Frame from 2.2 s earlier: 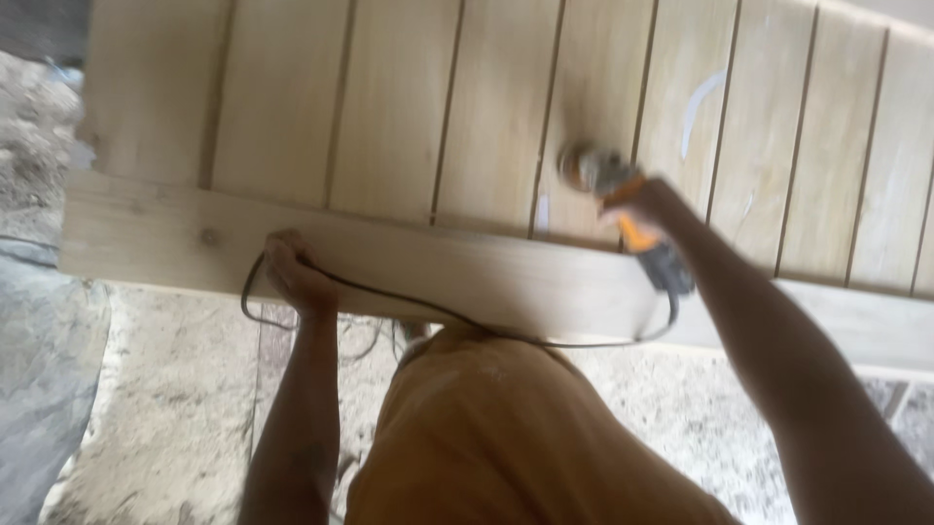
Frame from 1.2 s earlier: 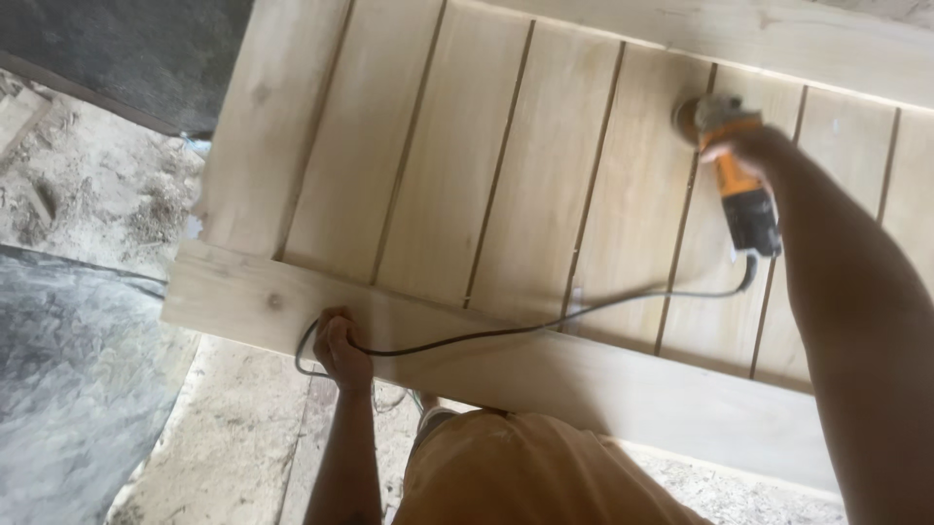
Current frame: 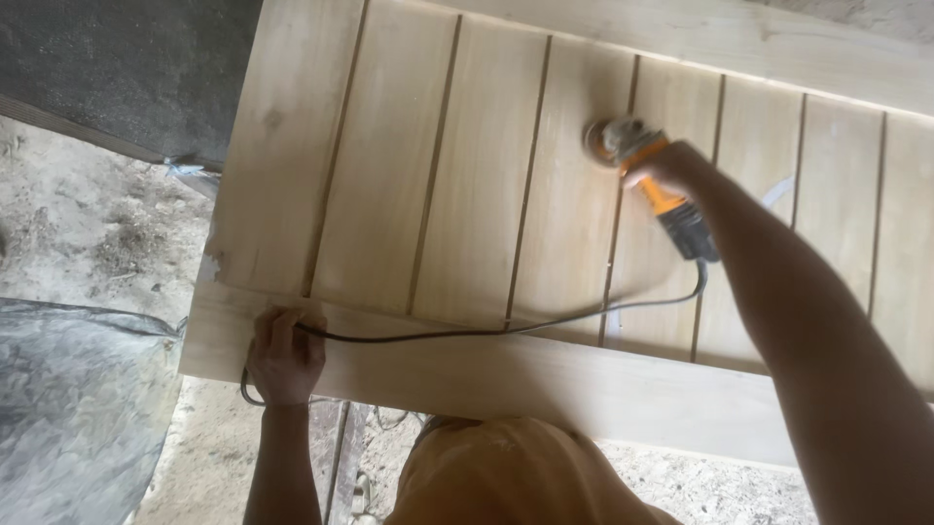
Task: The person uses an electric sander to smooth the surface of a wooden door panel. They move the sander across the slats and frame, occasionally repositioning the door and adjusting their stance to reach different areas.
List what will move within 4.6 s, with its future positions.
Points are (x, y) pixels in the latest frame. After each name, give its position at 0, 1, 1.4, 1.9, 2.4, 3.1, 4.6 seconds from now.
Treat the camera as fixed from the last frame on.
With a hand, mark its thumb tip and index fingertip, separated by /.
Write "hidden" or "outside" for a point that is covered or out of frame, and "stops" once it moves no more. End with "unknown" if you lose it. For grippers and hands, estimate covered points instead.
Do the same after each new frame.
orange and black corded electric sander: (657, 184) (637, 97) (624, 94) (592, 223) (565, 354) (609, 325) (624, 327)
left hand: (318, 321)/(297, 314) (321, 316)/(294, 315) (305, 331)/(287, 324) (210, 374)/(188, 360) (203, 423)/(198, 404) (308, 389)/(301, 386) (291, 423)/(284, 418)
right hand: (627, 188)/(646, 179) (611, 106)/(619, 87) (594, 100)/(603, 88) (564, 231)/(574, 216) (541, 364)/(558, 341) (583, 337)/(595, 318) (598, 334)/(611, 322)

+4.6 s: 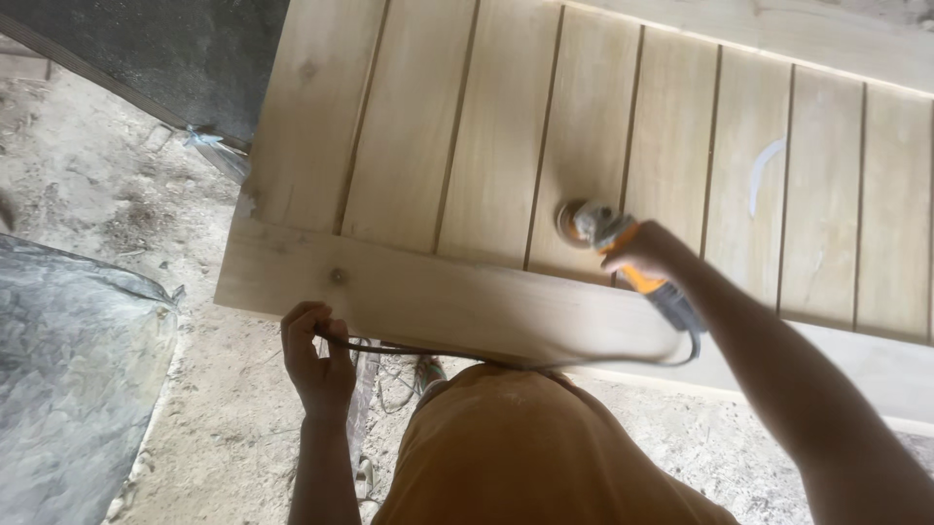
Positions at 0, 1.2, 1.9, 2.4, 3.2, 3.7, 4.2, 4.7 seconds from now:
orange and black corded electric sander: (633, 262) (634, 204) (649, 66) (614, 235) (635, 91) (657, 118) (458, 232) (390, 221)
left hand: (335, 320)/(330, 312) (356, 306)/(362, 296) (373, 294)/(374, 283) (304, 322)/(292, 304) (439, 382)/(437, 381) (389, 369)/(384, 374) (141, 373)/(143, 374) (86, 243)/(85, 237)
right hand: (609, 269)/(621, 260) (610, 214)/(624, 205) (619, 68)/(625, 59) (589, 241)/(601, 228) (610, 97)/(625, 86) (626, 126)/(637, 116) (432, 230)/(463, 225) (364, 199)/(396, 201)

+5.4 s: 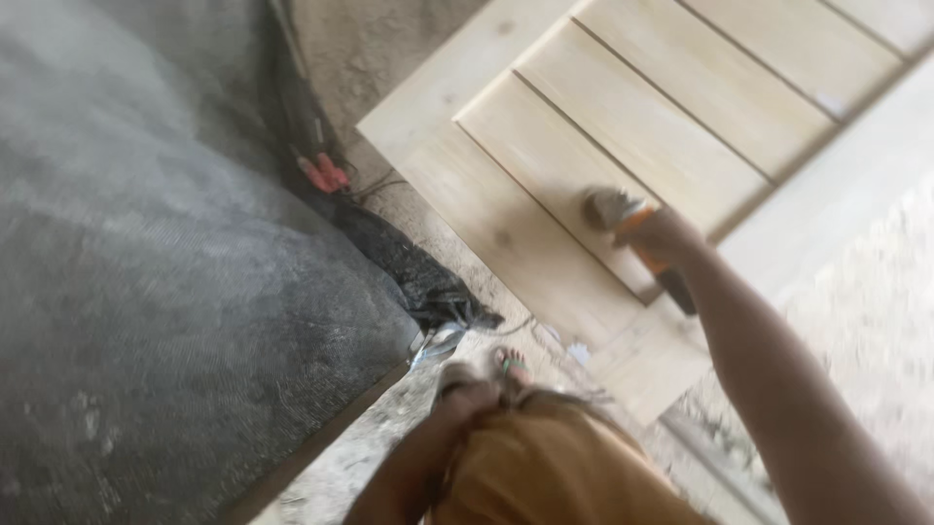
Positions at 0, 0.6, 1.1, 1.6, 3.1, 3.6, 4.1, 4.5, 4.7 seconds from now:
orange and black corded electric sander: (644, 242) (664, 209) outside (594, 221) (495, 21) outside (636, 69) (705, 138) (719, 168)
left hand: (501, 401)/(496, 398) (480, 305)/(478, 301) (426, 226)/(431, 236) (531, 168)/(566, 160) (459, 30)/outside (516, 6)/outside (599, 71)/(655, 31) (665, 132)/(733, 100) (678, 150)/(752, 131)
right hand: (619, 241)/(640, 231) (652, 206)/(677, 210) (660, 509)/(692, 518) (579, 201)/(591, 213) (496, 21)/(498, 37) outside/(548, 4) (646, 55)/(640, 84) (717, 124)/(709, 152) (732, 159)/(722, 185)

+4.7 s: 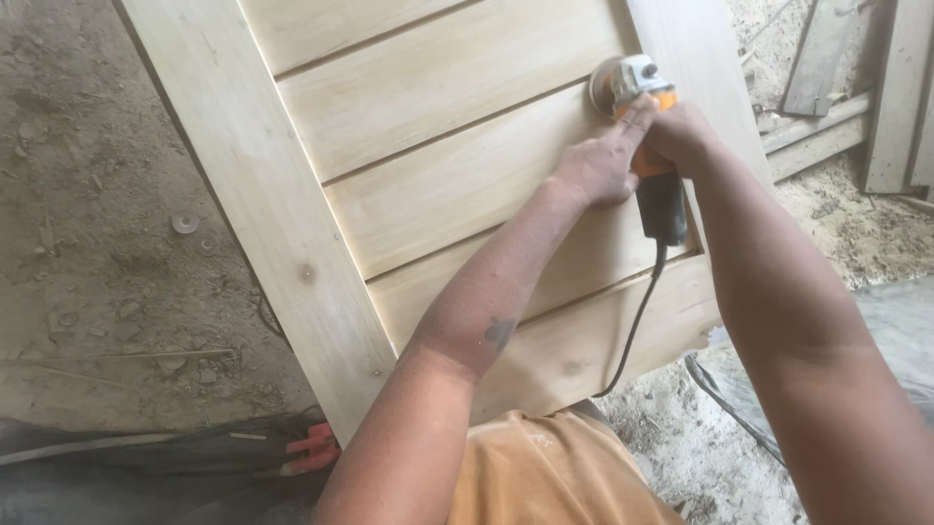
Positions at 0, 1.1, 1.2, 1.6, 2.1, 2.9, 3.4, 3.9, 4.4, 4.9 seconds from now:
orange and black corded electric sander: (648, 141) (501, 258) (565, 248) (670, 191) (675, 168) (475, 328) (416, 363) (615, 288) (703, 274) (527, 343)
left hand: (619, 181)/(648, 100) (485, 323)/(473, 246) (530, 296)/(550, 226) (630, 221)/(667, 152) (646, 206)/(673, 133) (440, 384)/(452, 309) (384, 416)/(390, 344) (578, 333)/(601, 262) (667, 318)/(701, 243) (491, 391)/(510, 318)
right hand: (630, 115)/(642, 133) (477, 245)/(497, 249) (546, 227)/(560, 237) (651, 158)/(658, 181) (654, 139)/(663, 158) (456, 301)/(476, 304) (393, 337)/(419, 342) (591, 258)/(606, 266) (677, 242)/(685, 250) (514, 308)/(526, 318)

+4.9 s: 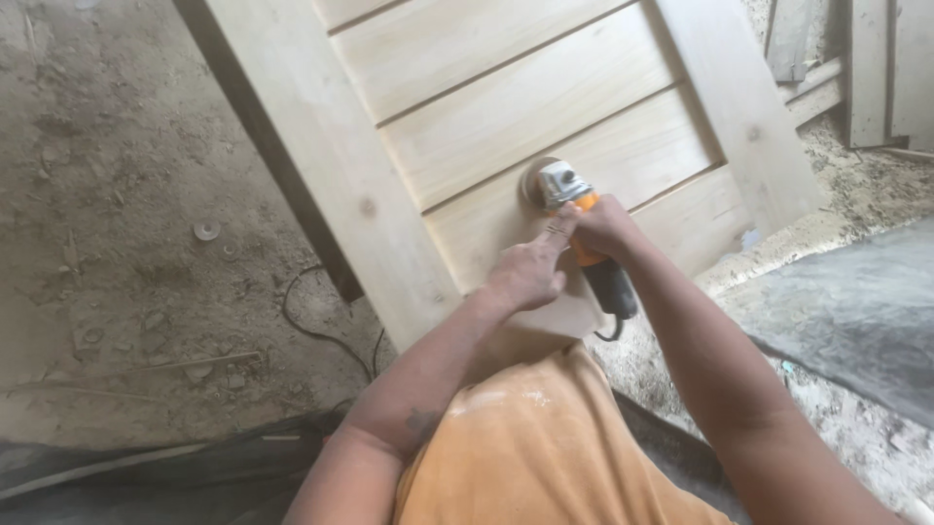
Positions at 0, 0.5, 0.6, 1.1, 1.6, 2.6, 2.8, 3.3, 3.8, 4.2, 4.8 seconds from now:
orange and black corded electric sander: (582, 235) (495, 318) (504, 325) (521, 318) (553, 290) (653, 248) (705, 217) (645, 180) (486, 201) (435, 201) (418, 193)
left hand: (556, 277)/(569, 203) (460, 361)/(475, 294) (467, 371)/(484, 302) (486, 359)/(500, 289) (475, 383)/(481, 355) (450, 306)/(433, 266) (457, 300)/(435, 257) (396, 212)/(350, 183) (422, 290)/(387, 255) (388, 223)/(355, 186) (370, 212)/(349, 179)
right hand: (565, 210)/(574, 223) (473, 296)/(492, 303) (482, 302)/(499, 307) (501, 288)/(513, 293) (529, 281)/(542, 270) (629, 242)/(642, 234) (676, 202)/(691, 195) (613, 181)/(629, 167) (459, 204)/(480, 191) (405, 198)/(430, 188) (383, 183)/(412, 174)

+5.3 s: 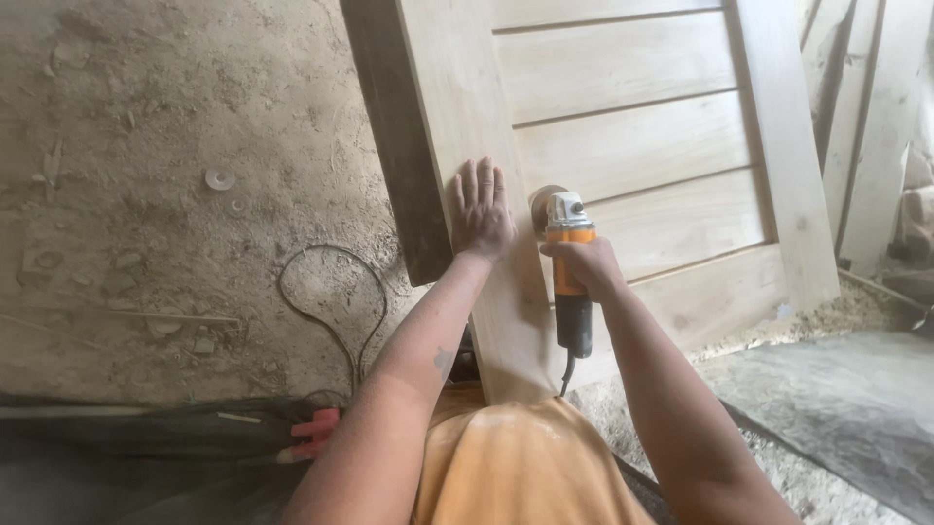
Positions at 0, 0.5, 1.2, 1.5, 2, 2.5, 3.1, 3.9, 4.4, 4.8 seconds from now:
orange and black corded electric sander: (571, 264) (559, 152) (683, 120) (748, 112) (745, 56) (618, 38) (688, 71) (636, 15) (722, 1) outside
left hand: (502, 203)/(492, 166) (506, 207)/(496, 166) (512, 195)/(503, 164) (523, 192)/(515, 158) (519, 189)/(509, 156) (513, 190)/(503, 155) (515, 188)/(505, 158) (521, 188)/(510, 157) (521, 184)/(509, 152) (520, 188)/(512, 148)
right hand: (546, 242)/(560, 239) (535, 143)/(549, 135) (659, 117)/(664, 112) (728, 103)/(731, 101) (728, 43)/(735, 41) (596, 30)/(608, 25) (665, 67)/(675, 62) (612, 4)/(619, 1) outside outside

